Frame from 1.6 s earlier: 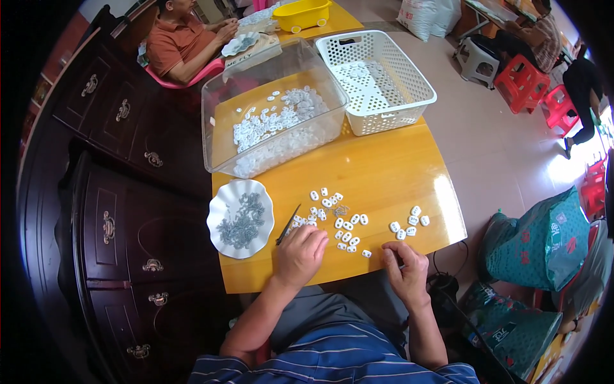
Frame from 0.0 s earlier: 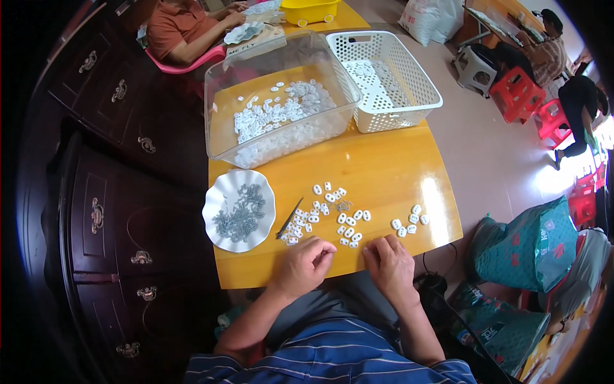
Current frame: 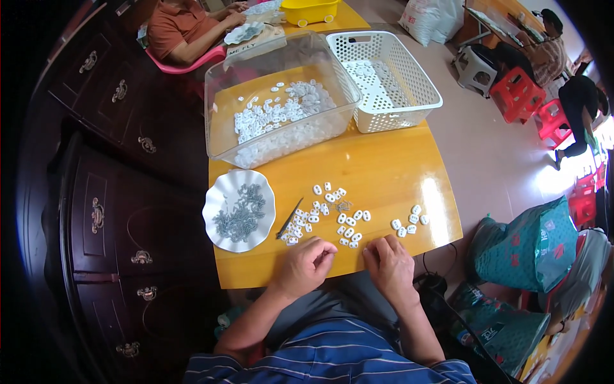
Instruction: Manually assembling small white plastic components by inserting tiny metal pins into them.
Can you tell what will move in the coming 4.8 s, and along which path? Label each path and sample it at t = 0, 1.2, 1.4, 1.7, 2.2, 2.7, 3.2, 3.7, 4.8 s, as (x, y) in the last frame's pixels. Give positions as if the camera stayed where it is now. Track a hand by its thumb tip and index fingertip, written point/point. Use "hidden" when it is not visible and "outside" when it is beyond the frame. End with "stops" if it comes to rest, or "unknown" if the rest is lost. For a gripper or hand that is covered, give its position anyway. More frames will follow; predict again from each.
small white plastic insert: hidden (359, 258) (360, 257) (358, 257) (357, 258) (355, 259) (358, 254) (377, 245) (378, 245)
left hand: (331, 252)/(332, 252) (350, 256)/(351, 243) (352, 258)/(353, 244) (352, 259)/(353, 244) (350, 259)/(352, 246) (351, 260)/(354, 248) (353, 259)/(359, 243) (351, 237)/(352, 231) (350, 242)/(348, 240)
right hand: (369, 251)/(375, 249) (362, 257)/(360, 255) (364, 256)/(361, 254) (362, 256)/(361, 255) (360, 258)/(360, 256) (359, 260)/(358, 258) (361, 255)/(360, 254) (383, 244)/(383, 243) (383, 244)/(382, 243)

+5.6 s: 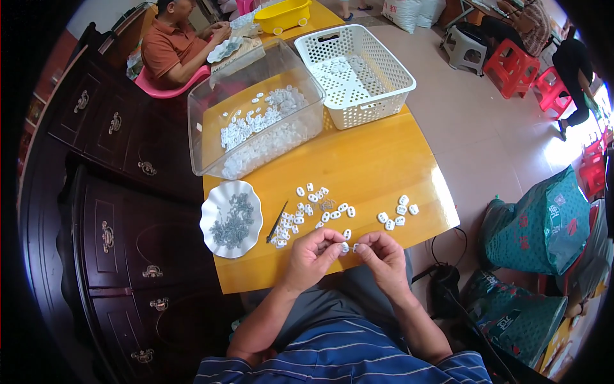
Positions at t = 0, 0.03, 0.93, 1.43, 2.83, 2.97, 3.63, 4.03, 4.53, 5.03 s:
left hand: (340, 246)/(342, 241) (340, 246)/(342, 241) (340, 247)/(345, 242) (339, 246)/(345, 241) (350, 250)/(353, 235) (356, 255)/(355, 233) (359, 255)/(356, 239) stops

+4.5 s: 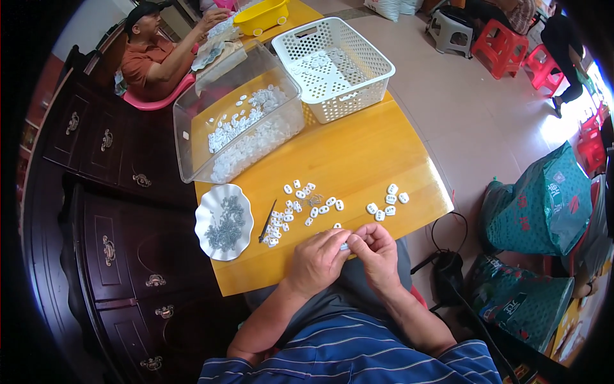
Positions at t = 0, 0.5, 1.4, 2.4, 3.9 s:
white oval two-hole plastic shell: (343, 247) (344, 246) (398, 211) hidden (395, 220)
left hand: (348, 248)/(348, 233) (348, 247)/(349, 231) (326, 238)/(325, 233) (310, 212)/(312, 208) (316, 260)/(315, 261)
right hand: (353, 236)/(355, 235) (353, 237)/(356, 236) (406, 207)/(409, 207) (394, 213)/(399, 210) (322, 249)/(318, 249)

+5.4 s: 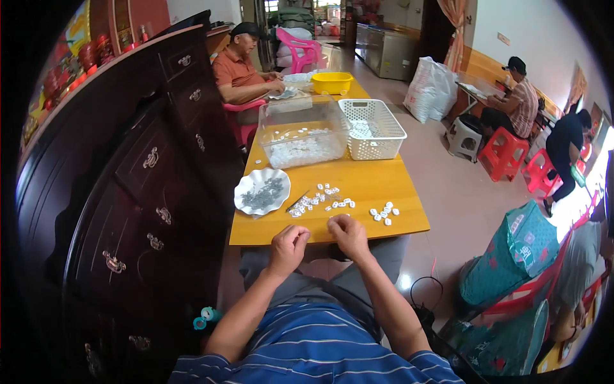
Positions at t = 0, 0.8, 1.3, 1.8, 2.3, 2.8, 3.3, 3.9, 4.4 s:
small white plastic insert: hidden hidden (339, 219) (326, 243) (325, 241) (324, 243) (327, 242) (362, 224) (360, 224)
left hand: (307, 233)/(306, 234) (303, 234)/(302, 236) (308, 233)/(308, 236) (319, 238)/(321, 240) (318, 238)/(321, 240) (318, 239)/(320, 242) (318, 239)/(321, 240) (345, 220)/(344, 212) (346, 215)/(342, 214)
right hand: (328, 224)/(329, 227) (341, 219)/(346, 218) (338, 222)/(339, 224) (328, 242)/(326, 242) (328, 241)/(327, 241) (326, 243)/(326, 243) (329, 242)/(329, 241) (363, 223)/(366, 223) (362, 223)/(363, 222)

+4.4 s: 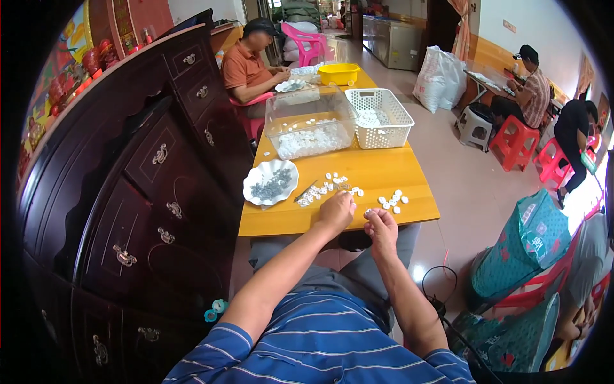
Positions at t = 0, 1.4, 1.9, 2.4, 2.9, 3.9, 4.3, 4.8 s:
small white plastic insert: (367, 213) (334, 234) hidden hidden hidden hidden hidden hidden
left hand: (354, 205)/(350, 203) (327, 236)/(330, 227) (327, 238)/(330, 229) (328, 240)/(331, 233) (333, 244)/(329, 230) (329, 243)/(328, 236) (332, 240)/(332, 233) (325, 236)/(327, 228)
right hand: (370, 212)/(371, 211) (337, 234)/(336, 233) (334, 235)/(334, 235) (333, 237)/(332, 237) (332, 234)/(329, 238) (333, 236)/(330, 242) (337, 234)/(332, 239) (331, 225)/(328, 233)

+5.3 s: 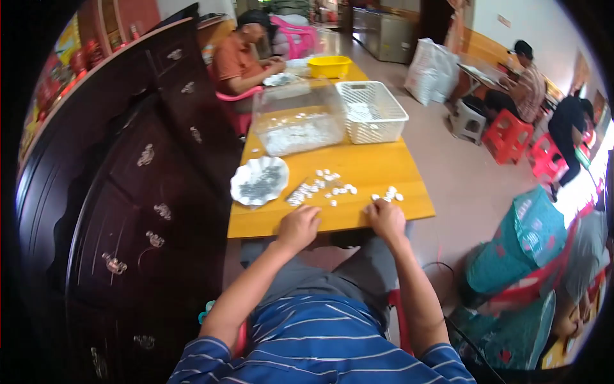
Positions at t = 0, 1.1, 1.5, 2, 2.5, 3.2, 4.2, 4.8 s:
left hand: (318, 218)/(318, 210) (319, 199)/(323, 192) (312, 210)/(315, 203) (307, 223)/(307, 210) (302, 219)/(303, 208) (307, 236)/(304, 231) (307, 232)/(303, 233) (304, 218)/(302, 220)
right hand: (368, 205)/(373, 209) (353, 216)/(352, 220) outside (296, 362)/(290, 358) (293, 366)/(283, 362) (340, 202)/(339, 208) (333, 215)/(334, 221) (328, 215)/(328, 221)

